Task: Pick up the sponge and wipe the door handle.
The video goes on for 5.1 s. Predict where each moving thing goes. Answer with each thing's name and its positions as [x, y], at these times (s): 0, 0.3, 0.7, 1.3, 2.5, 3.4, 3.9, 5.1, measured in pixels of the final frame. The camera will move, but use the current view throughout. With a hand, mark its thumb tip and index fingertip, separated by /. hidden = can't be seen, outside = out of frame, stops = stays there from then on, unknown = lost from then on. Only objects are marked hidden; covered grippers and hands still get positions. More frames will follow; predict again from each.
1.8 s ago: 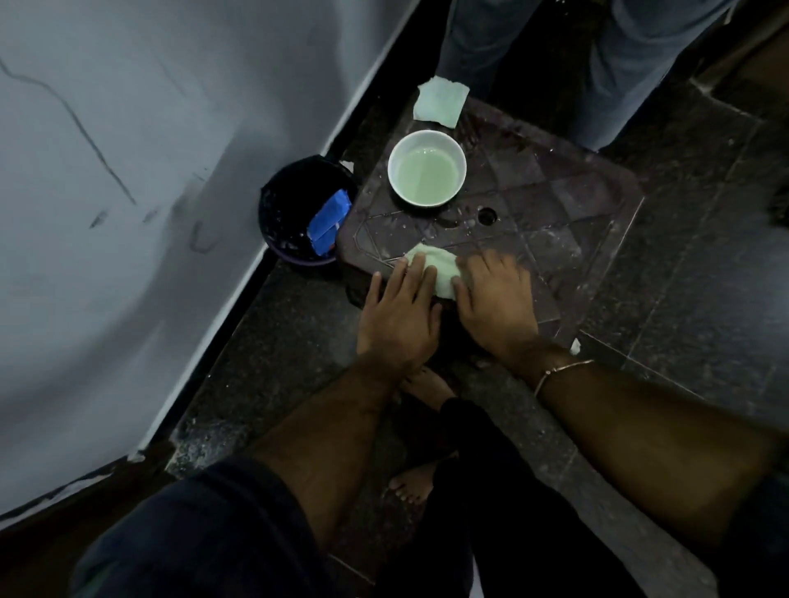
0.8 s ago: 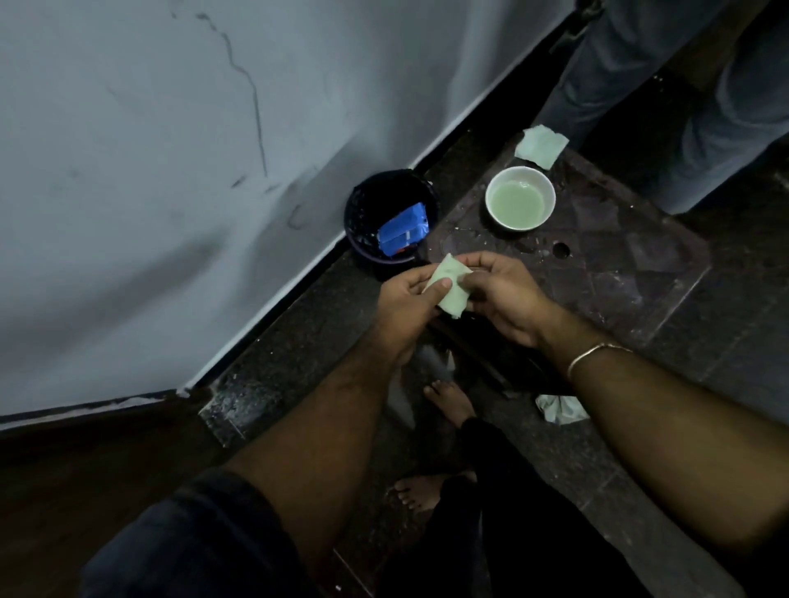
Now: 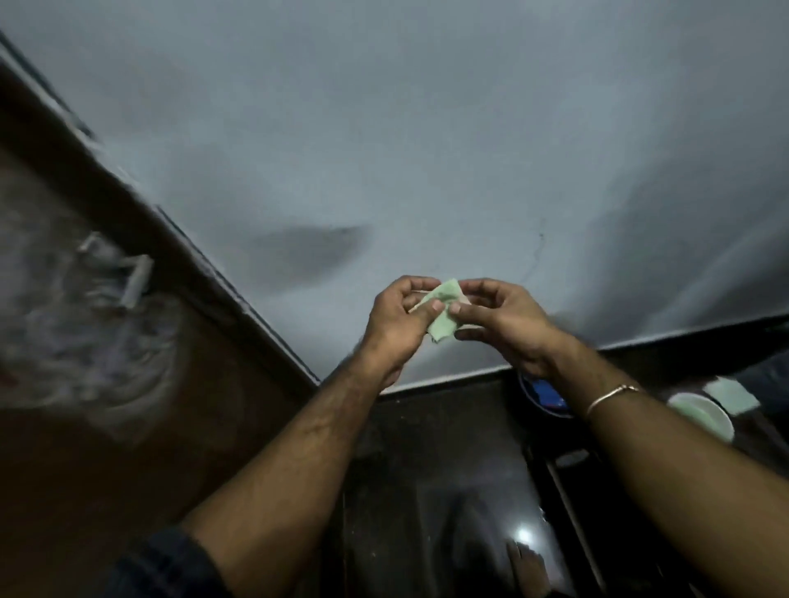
thin pale green sponge: [444, 308] [311, 297] [194, 314] [175, 288] [107, 258] [119, 272] [117, 276] [134, 297]
left hand: [438, 303]/[441, 288] [321, 300]/[310, 282] [192, 320]/[188, 310] [168, 298]/[161, 293] [108, 310]/[121, 304] [114, 311]/[128, 306] [116, 312]/[129, 306] [112, 307]/[121, 301]
right hand: [448, 306]/[447, 291] [317, 293]/[313, 288] [201, 304]/[189, 304] [171, 285]/[165, 288] [129, 266]/[110, 261] [145, 276]/[138, 279] [134, 286]/[123, 284] [139, 310]/[131, 297]

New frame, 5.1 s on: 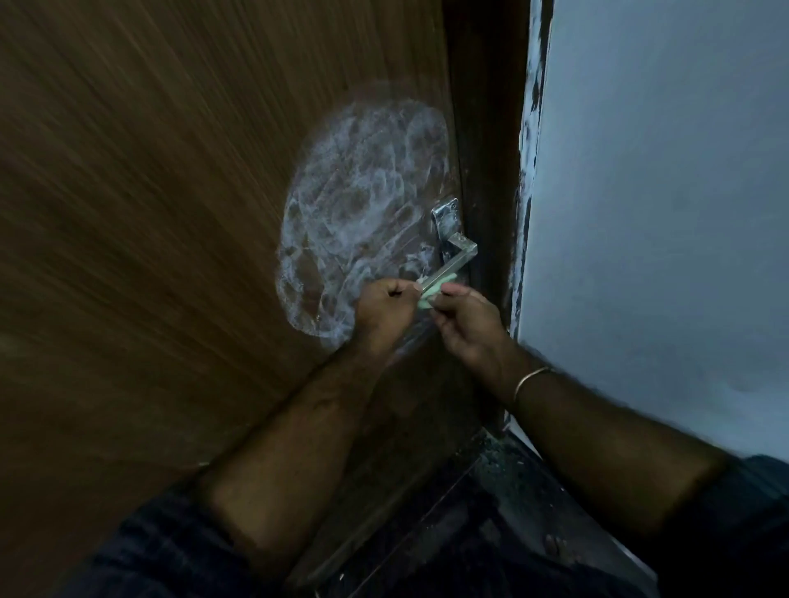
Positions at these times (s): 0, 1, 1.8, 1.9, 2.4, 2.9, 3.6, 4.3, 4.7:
thin pale green sponge: [435, 291] [451, 277] [438, 271] [436, 272] [438, 265] [441, 259] [448, 252] [474, 254] [463, 239]
right hand: [430, 303]/[434, 285] [453, 276]/[454, 267] [440, 275]/[429, 264] [437, 275]/[428, 265] [445, 265]/[439, 257] [434, 295]/[423, 276] [450, 278]/[444, 262] [478, 264]/[478, 245] [481, 246]/[471, 231]

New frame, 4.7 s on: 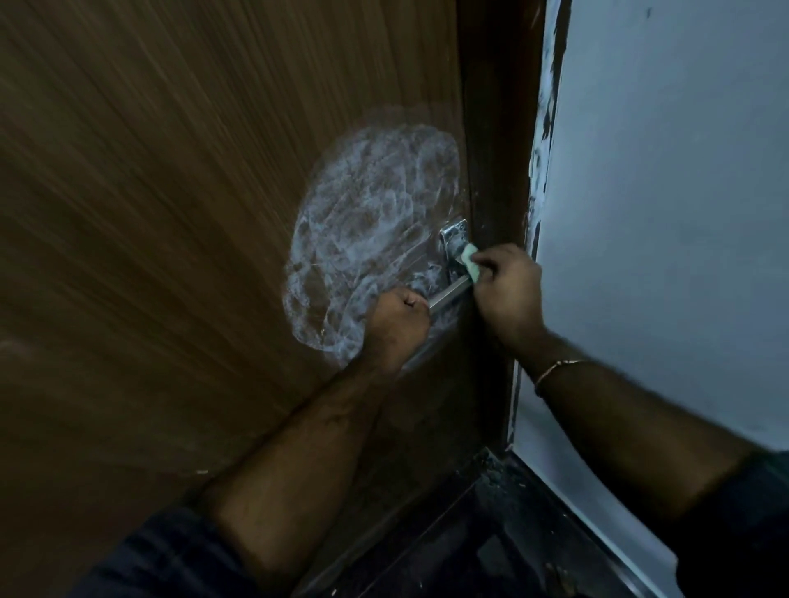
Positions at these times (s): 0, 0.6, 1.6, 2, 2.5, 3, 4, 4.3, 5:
thin pale green sponge: [470, 261] [461, 257] [473, 272] [465, 273] [474, 264] [456, 245] [433, 248] [475, 256] [463, 233]
right hand: [487, 269]/[478, 254] [466, 269]/[458, 263] [484, 286]/[477, 272] [474, 283]/[469, 270] [484, 262]/[478, 253] [471, 248]/[461, 241] [442, 262]/[432, 250] [485, 257]/[477, 247] [453, 285]/[446, 272]

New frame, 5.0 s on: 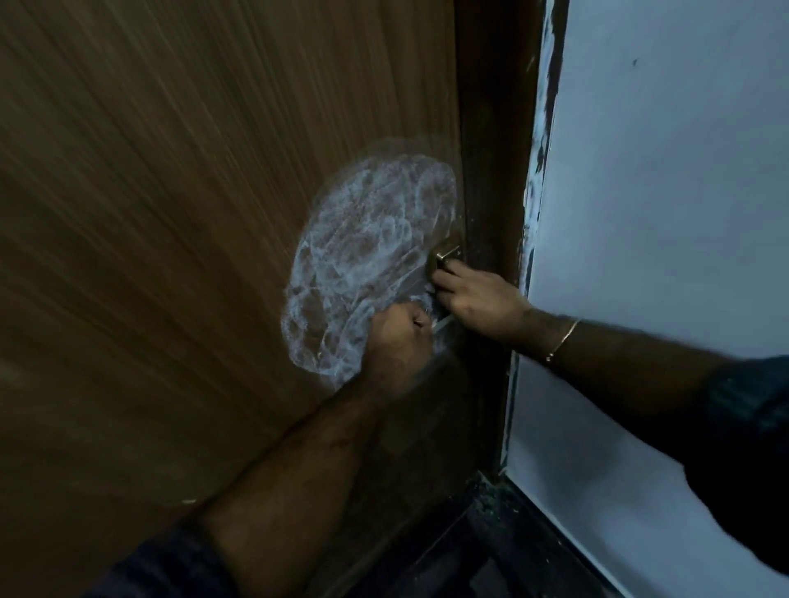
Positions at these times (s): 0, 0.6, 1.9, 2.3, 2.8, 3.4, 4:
thin pale green sponge: [459, 258] [450, 239] hidden hidden [456, 283] [443, 311] [445, 300]
left hand: [418, 326]/[433, 336] [416, 323]/[427, 334] [418, 327]/[426, 338] [402, 325]/[413, 320] [432, 336]/[434, 328] [443, 330]/[443, 342] [434, 345]/[445, 343]
right hand: [449, 309]/[442, 296] [463, 257]/[451, 244] [469, 290]/[464, 283] [450, 309]/[444, 299] [471, 286]/[460, 279] [452, 315]/[443, 305] [452, 297]/[444, 285]

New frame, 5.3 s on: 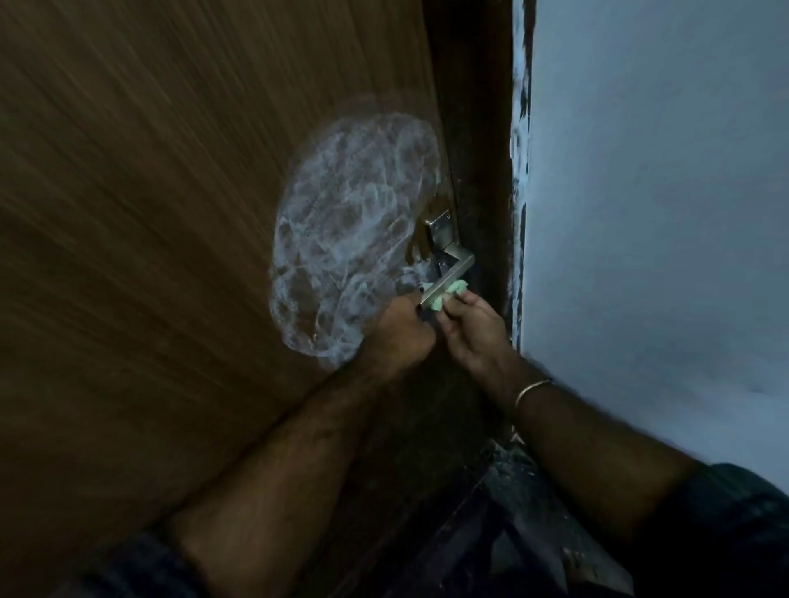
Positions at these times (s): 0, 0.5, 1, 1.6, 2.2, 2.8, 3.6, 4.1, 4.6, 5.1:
thin pale green sponge: [449, 293] [434, 268] [470, 269] [467, 279] [460, 233] [466, 246] [431, 280] [494, 278] [471, 253] [442, 270]
left hand: [437, 320]/[440, 309] [426, 327]/[435, 298] [427, 325]/[441, 309] [420, 331]/[434, 305] [418, 323]/[431, 306] [423, 326]/[434, 310] [429, 326]/[440, 310] [419, 322]/[436, 307] [419, 325]/[433, 303] [427, 318]/[443, 307]
right hand: [442, 306]/[444, 296] [437, 270]/[444, 267] [452, 289]/[456, 280] [467, 288]/[458, 264] [469, 229]/[450, 246] [475, 276]/[458, 267] [447, 283]/[434, 280] [504, 276]/[495, 262] [476, 252]/[464, 237] [441, 294]/[426, 278]

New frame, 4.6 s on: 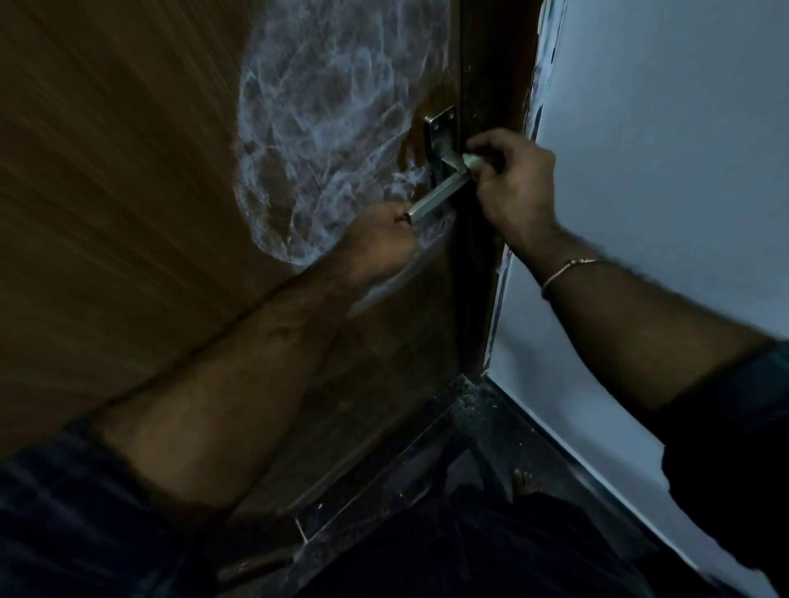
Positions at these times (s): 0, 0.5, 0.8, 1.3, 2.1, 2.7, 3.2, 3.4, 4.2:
thin pale green sponge: [472, 162] [438, 175] [481, 182] [470, 167] [434, 229] hidden hidden hidden hidden
left hand: [406, 239]/[424, 218] [415, 232]/[434, 222] [414, 234]/[430, 218] [401, 253]/[422, 215] [416, 251]/[429, 220] [398, 254]/[403, 210] [406, 255]/[413, 215] [417, 255]/[432, 225] [414, 252]/[427, 225]
right hand: [478, 161]/[468, 142] [434, 204]/[419, 185] [477, 181]/[491, 167] [483, 160]/[482, 148] [432, 231]/[433, 224] [460, 187]/[465, 170] [467, 149]/[447, 130] [444, 161]/[427, 154] [425, 158]/[416, 157]

